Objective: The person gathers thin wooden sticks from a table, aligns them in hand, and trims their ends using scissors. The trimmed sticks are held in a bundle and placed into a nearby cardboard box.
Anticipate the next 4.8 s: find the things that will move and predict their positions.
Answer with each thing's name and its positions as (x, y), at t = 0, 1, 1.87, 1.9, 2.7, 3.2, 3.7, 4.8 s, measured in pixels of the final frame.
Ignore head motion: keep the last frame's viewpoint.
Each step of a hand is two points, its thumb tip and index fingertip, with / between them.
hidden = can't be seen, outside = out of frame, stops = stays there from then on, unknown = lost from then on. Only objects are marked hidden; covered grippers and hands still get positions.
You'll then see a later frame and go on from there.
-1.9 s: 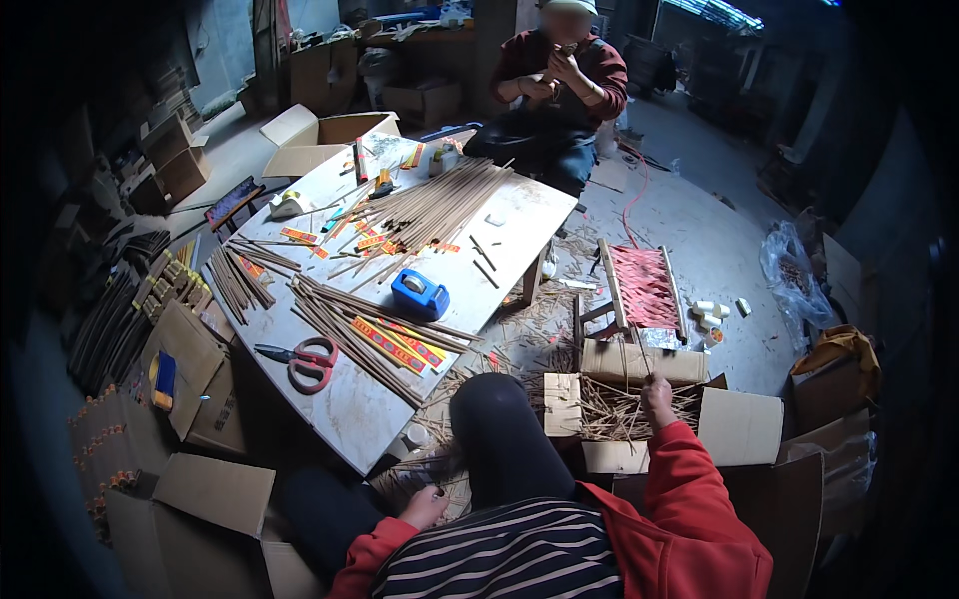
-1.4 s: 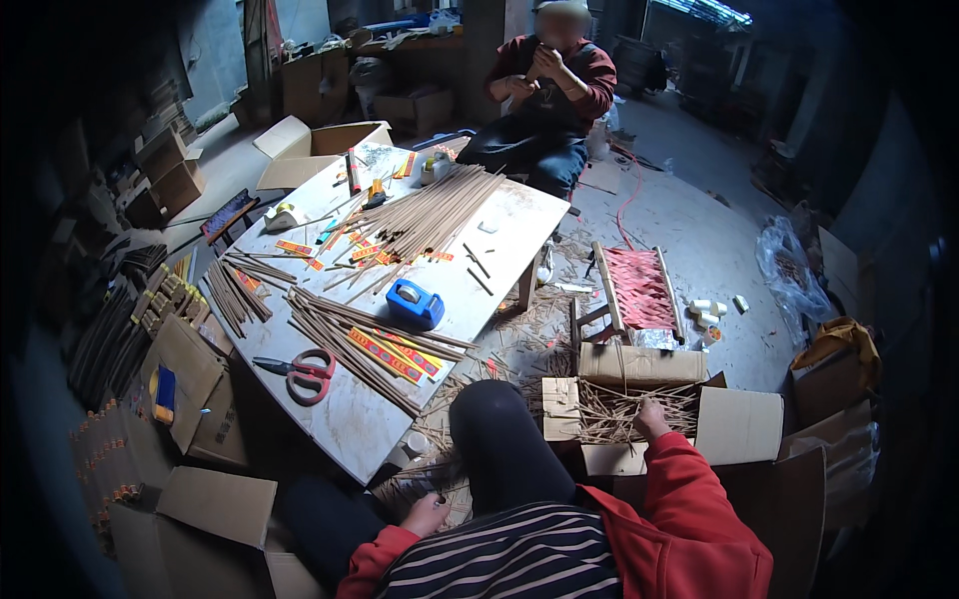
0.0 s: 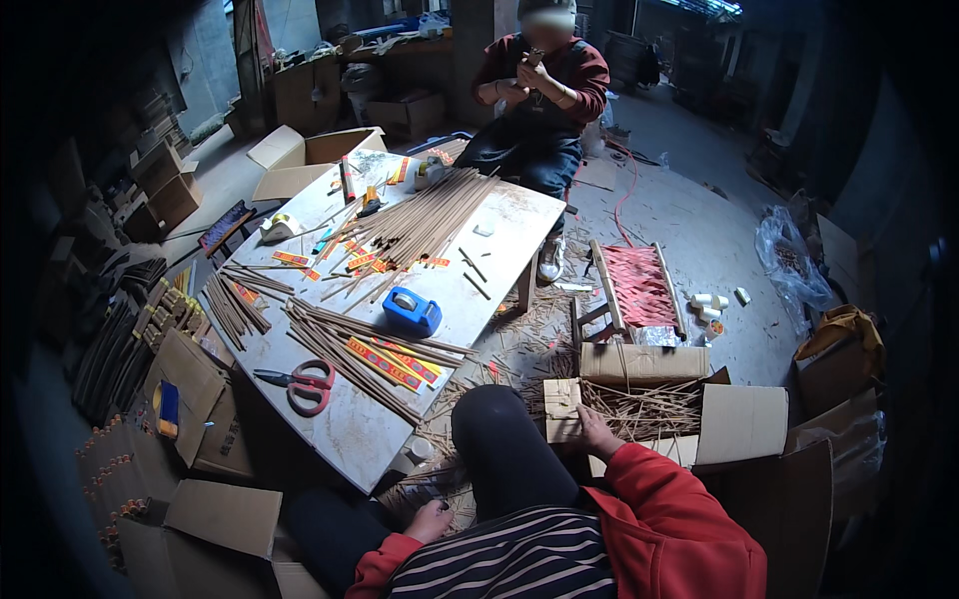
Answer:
red and yellow paper label: (384, 364) (384, 364) (384, 364) (384, 364) (379, 354) (376, 354) (367, 331) (391, 328)
left hand: (452, 513)/(446, 510) (451, 514)/(445, 514) (454, 503)/(452, 502) (455, 502)/(454, 500) (317, 399)/(312, 393) (342, 393)/(335, 385) stops
right hand: (572, 438)/(579, 406) (596, 402)/(597, 403) (665, 388)/(671, 383) (663, 371)/(670, 366) (411, 375)/(413, 363) (399, 373)/(414, 365) (403, 340)/(410, 343) (440, 347)/(450, 338)

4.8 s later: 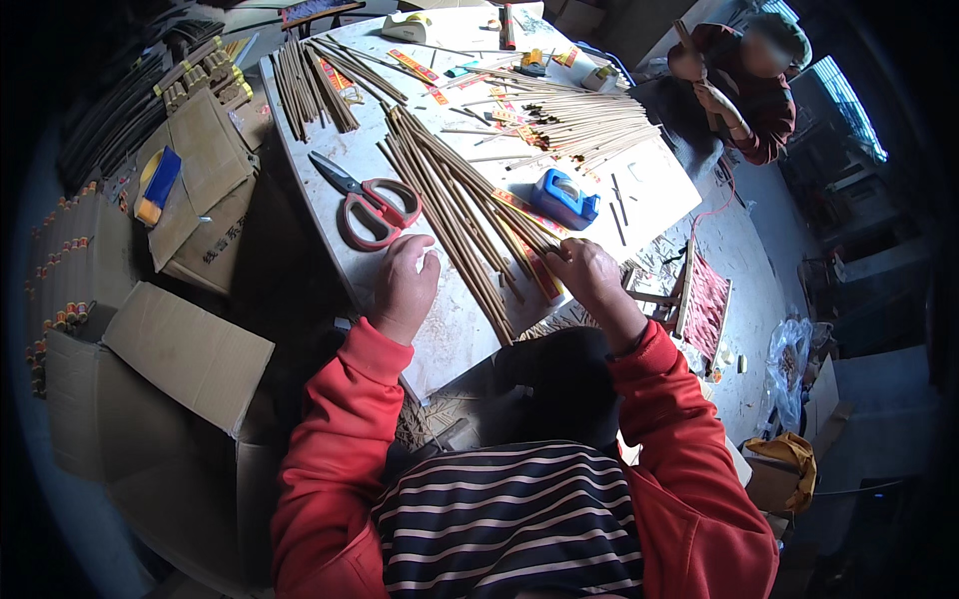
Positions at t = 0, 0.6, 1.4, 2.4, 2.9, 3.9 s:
bundle of thin brown sticks: (454, 207) (455, 205) (452, 212) (453, 211) (417, 263) (382, 263)
single thin brown stick: hidden hidden (444, 191) (444, 191) (444, 191) (418, 107)
left hand: (430, 254)/(427, 243) (433, 254)/(432, 244) (446, 259)/(447, 253) (445, 249)/(443, 240) (427, 235)/(428, 235) (367, 217)/(372, 223)
right hand: (555, 261)/(567, 256) (559, 255)/(568, 245) (479, 279)/(512, 262) (469, 252)/(480, 246) (433, 315)/(446, 324) (470, 147)/(466, 159)

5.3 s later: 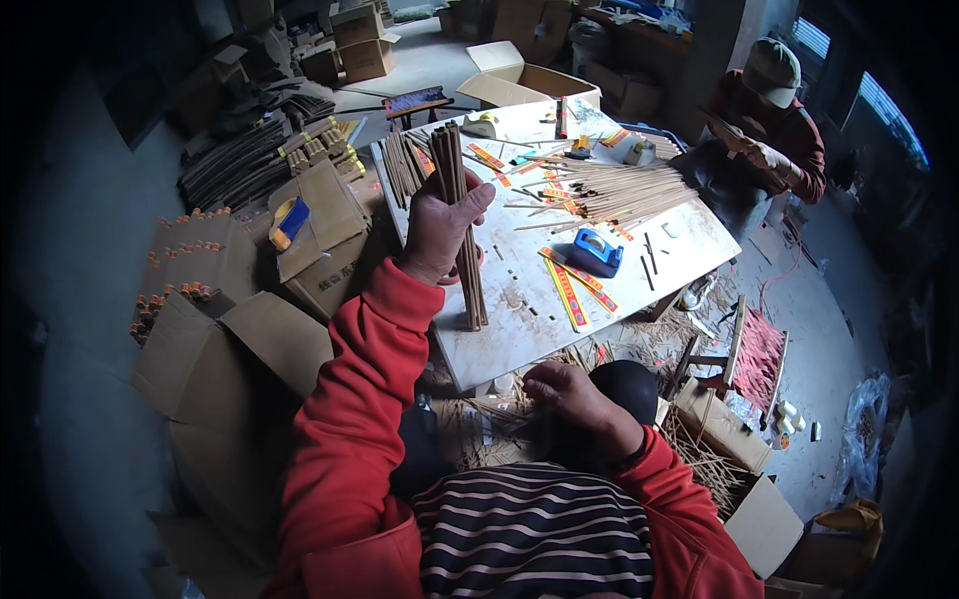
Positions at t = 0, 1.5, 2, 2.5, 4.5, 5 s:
bundle of thin brown sticks: (462, 232) (495, 259) (431, 263) (449, 300) (375, 229) (384, 224)
left hand: (491, 187)/(482, 191) (542, 212)/(514, 228) (380, 165)/(390, 205) (412, 217)/(427, 238) (350, 201)/(361, 213) (364, 197)/(374, 209)
right hand: (529, 386)/(526, 383) (477, 323)/(487, 315) (484, 356)/(501, 352) (494, 377)/(500, 388) (401, 198)/(377, 146) (398, 188)/(376, 146)

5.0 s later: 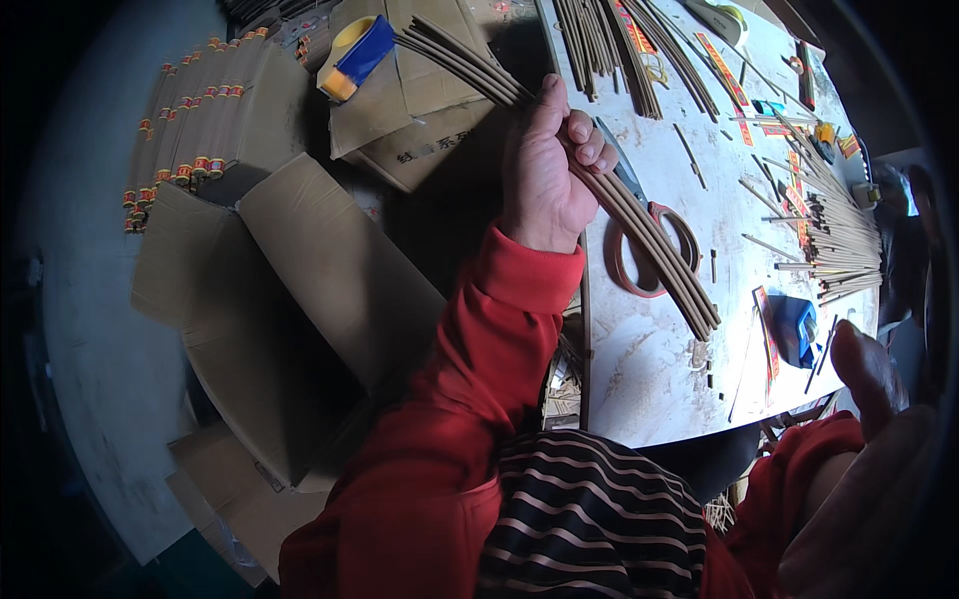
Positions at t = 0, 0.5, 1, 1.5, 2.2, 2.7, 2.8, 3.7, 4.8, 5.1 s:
bundle of thin brown sticks: (577, 157) (586, 161) (596, 162) (599, 164) (591, 173) (637, 211) (688, 202) (705, 190) (712, 204) (712, 204)
left hand: (545, 78)/(562, 113) (562, 80)/(576, 115) (578, 82)/(592, 116) (578, 81)/(590, 114) (558, 73)/(565, 95) (562, 74)/(577, 80) (552, 76)/(567, 67) (597, 109)/(606, 104) (588, 99)/(596, 97) (589, 101)/(596, 98)

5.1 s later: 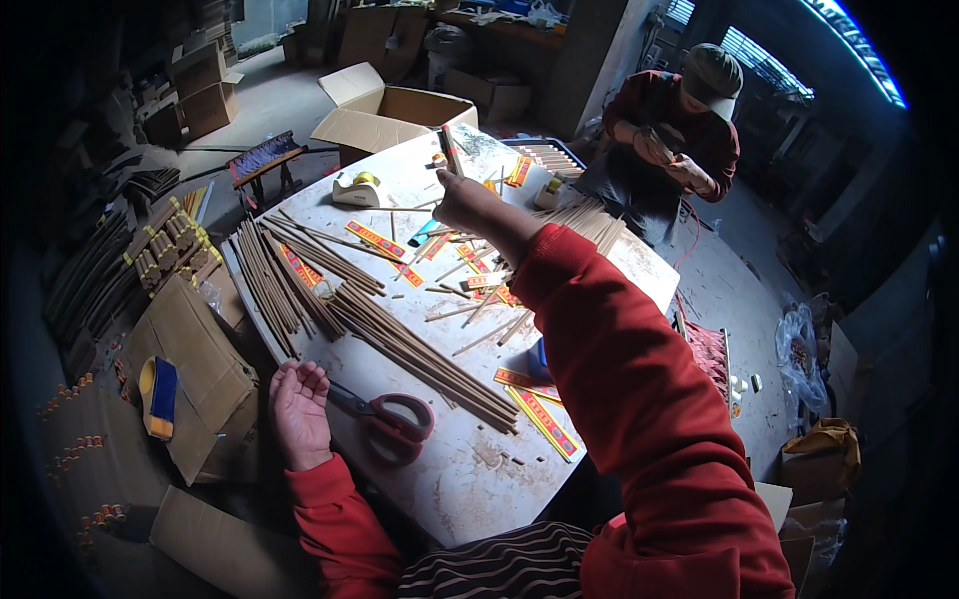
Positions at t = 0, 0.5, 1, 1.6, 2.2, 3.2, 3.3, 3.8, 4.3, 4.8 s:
thick bundle of thin brown sticks: hidden hidden hidden (556, 283) (558, 279) (588, 275) (591, 287) (662, 373) (593, 388) (508, 406)
red-handled scissors: (372, 412) (372, 412) (372, 412) (372, 412) (372, 412) (372, 412) (372, 412) (375, 387) (382, 391) (390, 403)
left hand: (287, 372)/(291, 364) (289, 373)/(293, 365) (286, 375)/(290, 367) (292, 377)/(296, 371) (297, 373)/(301, 367) (422, 453)/(389, 396) (433, 456)/(394, 400) (411, 414)/(373, 381) (399, 417)/(374, 394) (527, 520)/(458, 446)
right hand: (449, 206)/(445, 173) (458, 205)/(452, 175) (560, 231)/(567, 240) (562, 245)/(580, 258) (574, 245)/(575, 248) (590, 246)/(589, 249) (598, 254)/(595, 257) (671, 324)/(678, 294) (548, 415)/(557, 365) (472, 475)/(466, 454)

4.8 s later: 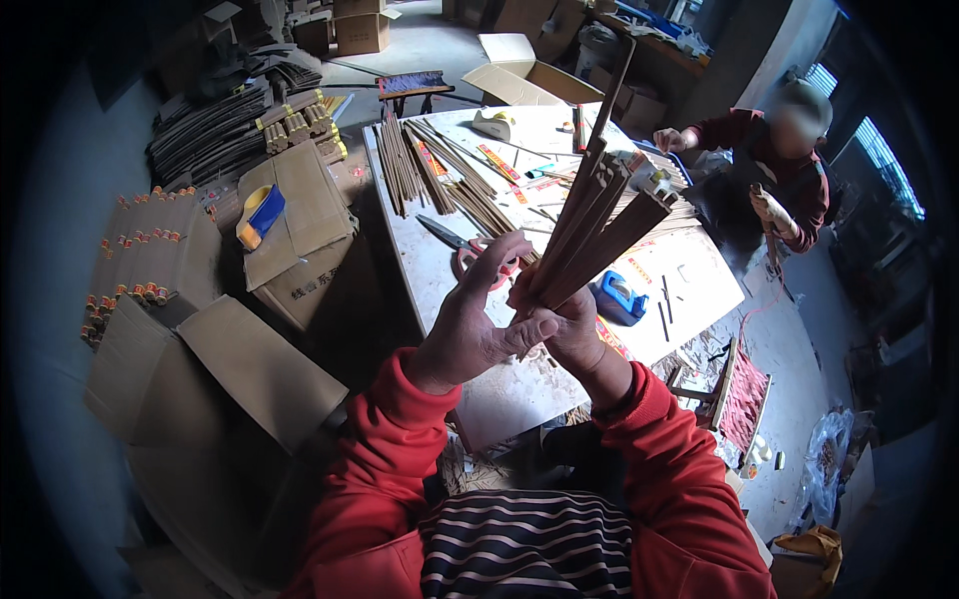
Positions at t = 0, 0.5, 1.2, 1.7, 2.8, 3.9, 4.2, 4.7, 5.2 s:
thick bundle of thin brown sticks: (569, 255) (555, 258) (550, 261) (440, 261) (425, 316) (488, 285) (482, 283) (490, 289) (493, 295)
single thin brown stick: hidden hidden hidden hidden (544, 251) (507, 256) hidden hidden hidden
left hand: (554, 332)/(527, 242) (599, 273)/(582, 225) (607, 259)/(587, 256) (451, 189)/(451, 215) (412, 270)/(413, 288) (543, 319)/(539, 310) (550, 330)/(542, 326) (553, 339)/(544, 340) (555, 345)/(548, 325)
right hand: (520, 305)/(523, 284) (496, 301)/(504, 263) (498, 317)/(503, 295) (490, 387)/(500, 377) (564, 270)/(571, 269) (509, 365)/(497, 354) (508, 370)/(496, 357) (510, 378)/(501, 350) (492, 389)/(493, 345)

